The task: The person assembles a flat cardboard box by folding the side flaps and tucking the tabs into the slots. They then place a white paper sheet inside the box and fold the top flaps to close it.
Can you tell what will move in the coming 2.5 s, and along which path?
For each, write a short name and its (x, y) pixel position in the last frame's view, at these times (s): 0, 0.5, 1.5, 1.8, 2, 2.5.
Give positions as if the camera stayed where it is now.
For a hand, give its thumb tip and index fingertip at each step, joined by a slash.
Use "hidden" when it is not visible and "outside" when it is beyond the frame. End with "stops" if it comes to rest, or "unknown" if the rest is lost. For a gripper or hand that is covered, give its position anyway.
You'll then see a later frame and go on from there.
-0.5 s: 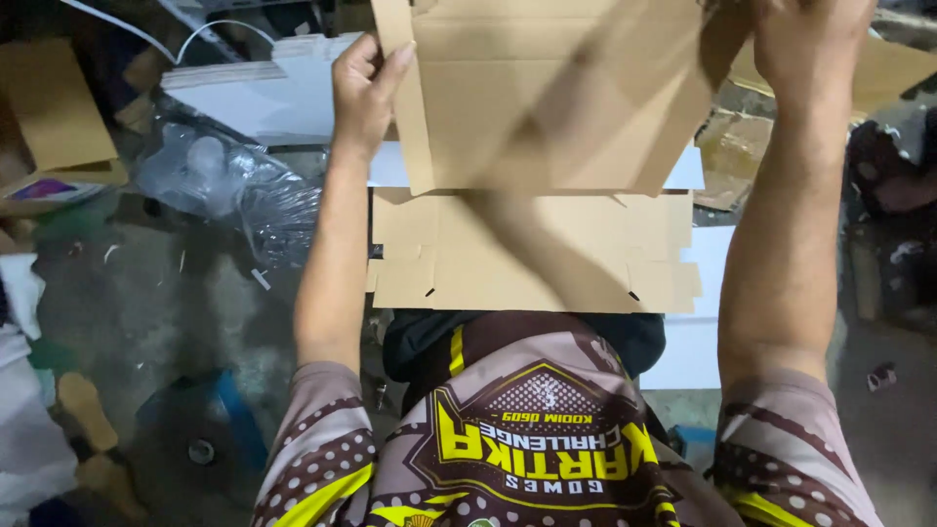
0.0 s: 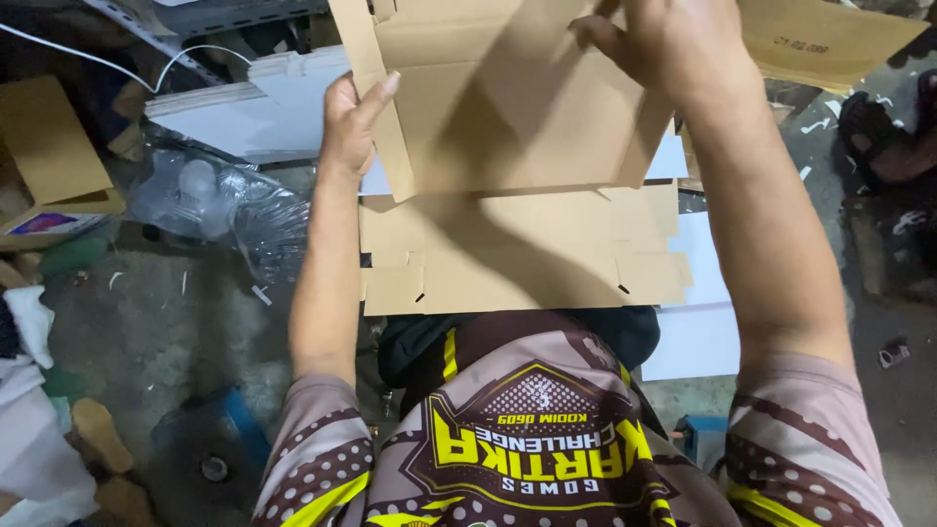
brown and white cardboard box blank: (524, 135) (514, 135) (516, 157) (516, 161) (517, 166) (517, 168)
left hand: (396, 79)/(397, 59) (394, 79)/(403, 75) (381, 85)/(411, 84) (416, 101)/(415, 83) (415, 106)/(411, 84) (417, 109)/(406, 92)

